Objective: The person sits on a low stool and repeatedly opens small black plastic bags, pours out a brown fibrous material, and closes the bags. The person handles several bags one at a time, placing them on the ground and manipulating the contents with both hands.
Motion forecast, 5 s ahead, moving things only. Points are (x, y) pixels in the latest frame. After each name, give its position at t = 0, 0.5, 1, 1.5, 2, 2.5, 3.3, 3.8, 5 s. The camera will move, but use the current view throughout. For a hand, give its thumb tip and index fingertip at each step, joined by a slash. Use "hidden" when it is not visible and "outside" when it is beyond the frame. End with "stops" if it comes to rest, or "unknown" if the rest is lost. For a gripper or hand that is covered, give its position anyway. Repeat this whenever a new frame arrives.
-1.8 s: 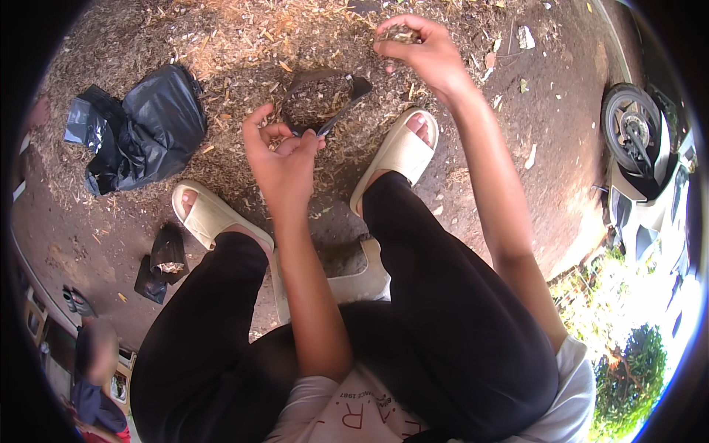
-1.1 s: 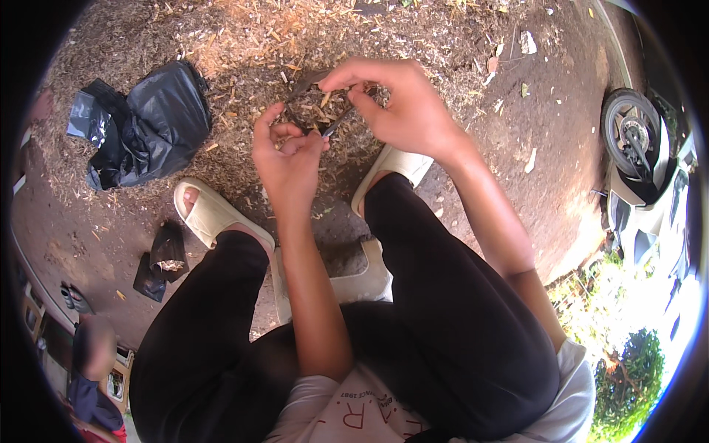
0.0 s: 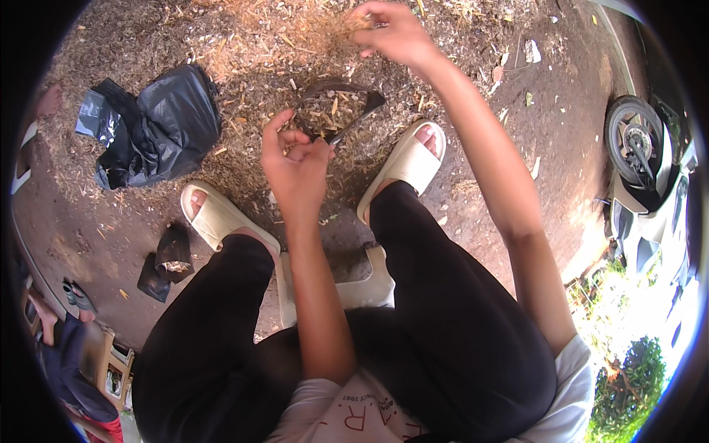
left hand: (322, 143)/(293, 114) (323, 142)/(294, 113) (321, 141)/(297, 114) (322, 142)/(297, 114) (321, 145)/(297, 115) (319, 145)/(294, 116) (312, 128)/(302, 122) (325, 129)/(322, 126) (319, 128)/(317, 127)
right hand: (352, 35)/(347, 23) (356, 112)/(329, 100) (356, 141)/(331, 124) (363, 134)/(335, 103) (340, 145)/(330, 119) (368, 108)/(354, 86) (368, 107)/(375, 110) (362, 115)/(369, 115) (377, 104)/(384, 112)

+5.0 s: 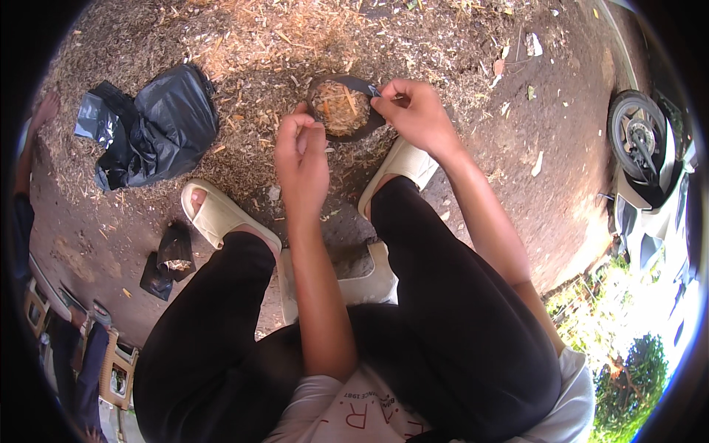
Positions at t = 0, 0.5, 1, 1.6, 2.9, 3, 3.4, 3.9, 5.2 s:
small black polybag with mulch: (341, 107) (314, 106) (306, 92) (313, 98) (320, 97) (327, 88) (323, 100) (323, 101) (257, 190)
left hand: (317, 124)/(315, 123) (293, 125)/(294, 125) (296, 119)/(293, 127) (302, 133)/(293, 134) (312, 133)/(294, 127) (314, 134)/(294, 126) (311, 135)/(291, 127) (299, 127)/(288, 121) (155, 259)/(197, 141)
right hand: (375, 98)/(382, 107) (341, 99)/(352, 102) (334, 112)/(341, 89) (355, 97)/(341, 67) (335, 146)/(331, 127) (325, 145)/(321, 125) (361, 86)/(368, 75) (351, 103)/(365, 108) outside

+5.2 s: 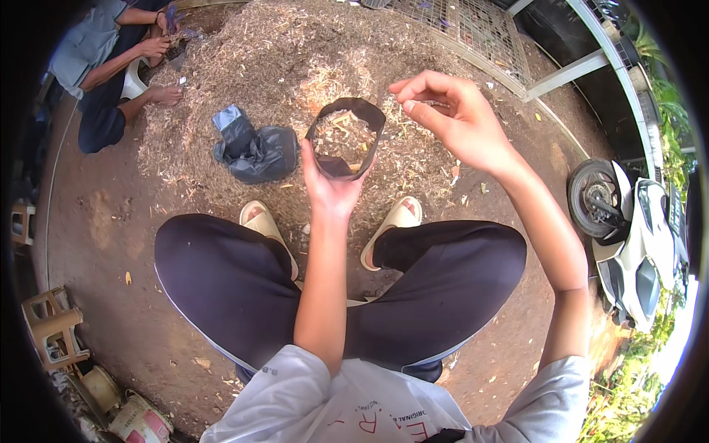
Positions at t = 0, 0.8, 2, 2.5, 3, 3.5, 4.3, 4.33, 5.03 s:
small black polybag with mulch: (345, 137) (350, 140) (342, 147) (342, 149) (348, 140) (320, 120) (176, 196) (180, 200) (188, 195)
left hand: (298, 140)/(330, 123) (316, 148)/(343, 127) (293, 158)/(314, 130) (296, 158)/(317, 131) (304, 129)/(307, 130) (287, 102)/(283, 104) (165, 181)/(168, 183) (168, 186)/(171, 187) (196, 147)/(197, 136)
right hand: (406, 112)/(398, 106) (385, 135)/(368, 115) (370, 147)/(386, 145) (366, 139)/(390, 160) (377, 123)/(389, 140) (351, 101)/(364, 116) (185, 203)/(191, 210) (187, 208)/(192, 213) (255, 143)/(254, 141)

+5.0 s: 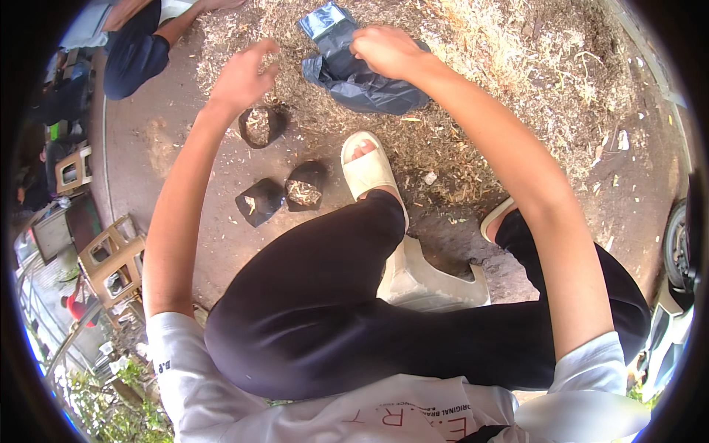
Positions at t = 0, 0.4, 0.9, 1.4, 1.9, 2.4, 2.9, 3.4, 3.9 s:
small empty black polybag: hidden hidden hidden (327, 39) (329, 41) (287, 21) outside hidden (652, 147)
left hand: (274, 64)/(273, 49) (334, 52)/(327, 46) (332, 43)/(320, 48) (324, 34)/(315, 34) (321, 31)/(315, 35) (272, 5)/(264, 9) outside unknown
right hand: (364, 55)/(362, 53) (344, 43)/(344, 44) (358, 54)/(346, 42) (361, 76)/(353, 66) (355, 74)/(355, 73) (357, 78)/(354, 76) (359, 82)/(355, 77) unknown

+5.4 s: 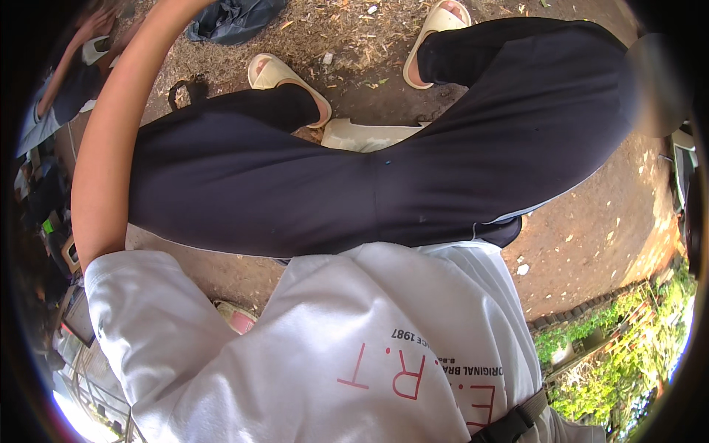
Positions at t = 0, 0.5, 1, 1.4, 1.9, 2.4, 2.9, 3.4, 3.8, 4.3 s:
left hand: outside outside outside outside outside outside outside/(202, 429) outside unknown

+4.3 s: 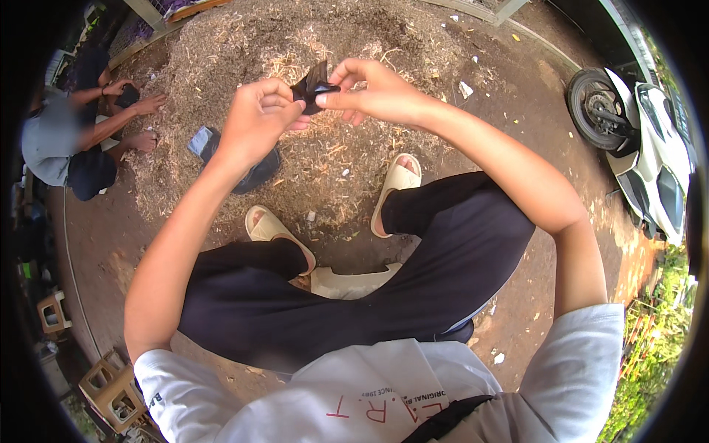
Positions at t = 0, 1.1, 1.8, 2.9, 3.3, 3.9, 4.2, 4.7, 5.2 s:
small empty black polybag: (315, 89) (316, 106) (323, 120) (313, 133) (305, 118) (310, 116) (319, 117) (321, 108) (329, 108)
left hand: (302, 103)/(298, 107) (292, 116)/(290, 122) (290, 126)/(274, 132) (304, 123)/(298, 136) (302, 108)/(308, 131) (287, 101)/(291, 115) (306, 121)/(298, 142) (343, 145)/(330, 164) (353, 145)/(347, 167)
right hand: (317, 101)/(334, 88) (333, 97)/(337, 114) (351, 101)/(376, 104) (326, 128)/(313, 126) (331, 141)/(300, 129) (334, 139)/(336, 128) (340, 121)/(350, 119) (336, 111)/(321, 93) (343, 121)/(334, 122)

